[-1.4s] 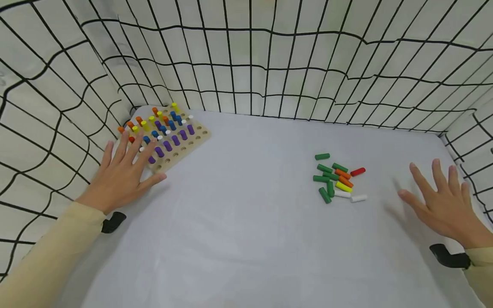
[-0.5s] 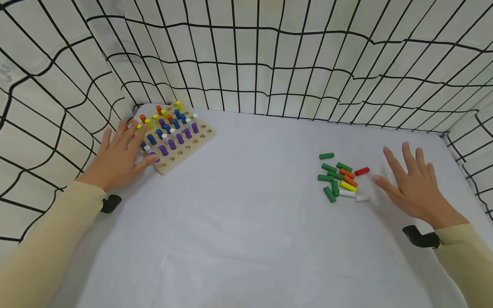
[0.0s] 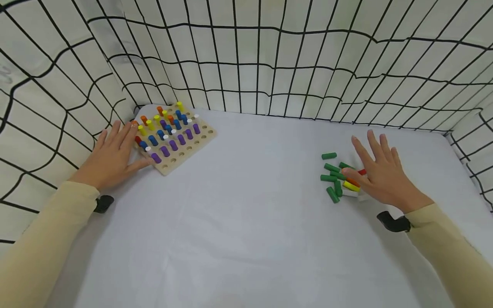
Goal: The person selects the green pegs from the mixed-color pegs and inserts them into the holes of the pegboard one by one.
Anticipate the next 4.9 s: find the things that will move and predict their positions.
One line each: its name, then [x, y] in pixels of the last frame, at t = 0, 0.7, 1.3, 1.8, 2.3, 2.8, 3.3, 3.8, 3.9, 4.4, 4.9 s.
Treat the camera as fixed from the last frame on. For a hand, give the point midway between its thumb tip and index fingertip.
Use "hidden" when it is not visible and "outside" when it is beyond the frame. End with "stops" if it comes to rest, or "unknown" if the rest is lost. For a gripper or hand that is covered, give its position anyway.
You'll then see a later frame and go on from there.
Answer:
wooden pegboard with colored pegs: [169, 134] [169, 134] [169, 134] [169, 134] [173, 137] [178, 139] [178, 140] [185, 142] [186, 144] [190, 146] [197, 149]
left hand: [138, 143] [134, 142] [137, 141] [138, 142] [139, 148] [144, 149] [140, 146] [150, 148] [152, 149] [155, 152] [163, 155]
right hand: [338, 155] [276, 152] unknown

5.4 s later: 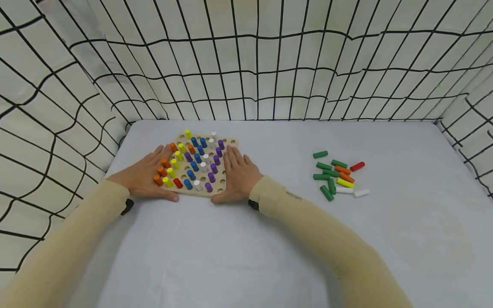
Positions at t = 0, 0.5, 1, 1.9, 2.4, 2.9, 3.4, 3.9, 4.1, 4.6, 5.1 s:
wooden pegboard with colored pegs: [200, 163] [208, 166] [213, 168] [228, 173] [238, 176] [247, 179] [254, 184] [261, 189] stops
right hand: [210, 175] [216, 178] [223, 181] [240, 187] unknown

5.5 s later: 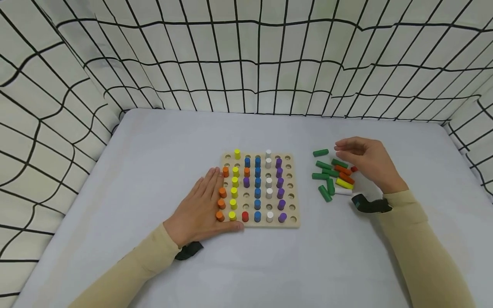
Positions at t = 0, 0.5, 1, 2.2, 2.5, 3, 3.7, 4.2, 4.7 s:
green peg: [340, 163] [340, 163] [339, 164] [339, 162] [338, 158] [339, 156] [339, 152] [335, 148] [323, 136]
right hand: [325, 149] [327, 156] [329, 160] [327, 162] [327, 158] [327, 153] [327, 148] [324, 144] [312, 133]

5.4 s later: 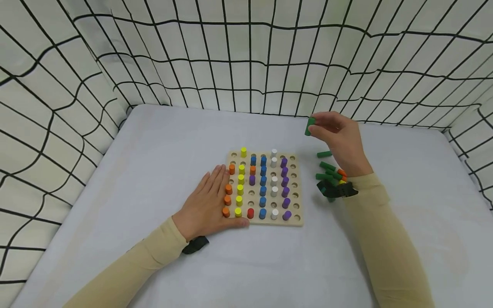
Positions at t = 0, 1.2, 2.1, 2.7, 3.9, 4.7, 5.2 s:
green peg: [310, 127] [297, 134] [294, 137] [292, 141] [293, 151] stops
right hand: [300, 123] [288, 131] [285, 134] [284, 139] [284, 149] [284, 152] [284, 154]

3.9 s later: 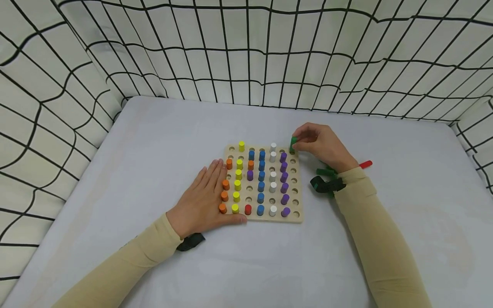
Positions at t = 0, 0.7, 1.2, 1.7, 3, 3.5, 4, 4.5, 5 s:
right hand: [283, 143] [283, 146] [284, 148] [285, 148] [293, 145] [305, 148] [313, 148] [317, 152] [318, 157]

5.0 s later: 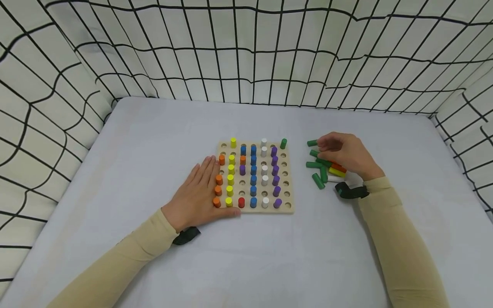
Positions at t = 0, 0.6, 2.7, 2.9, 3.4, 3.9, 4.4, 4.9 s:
green peg: [317, 155] [318, 153] [319, 148] [319, 147] [318, 146] [316, 144] [313, 144] [306, 145]
right hand: [307, 150] [307, 152] [306, 148] [307, 148] [306, 147] [306, 145] [301, 144] [296, 143]

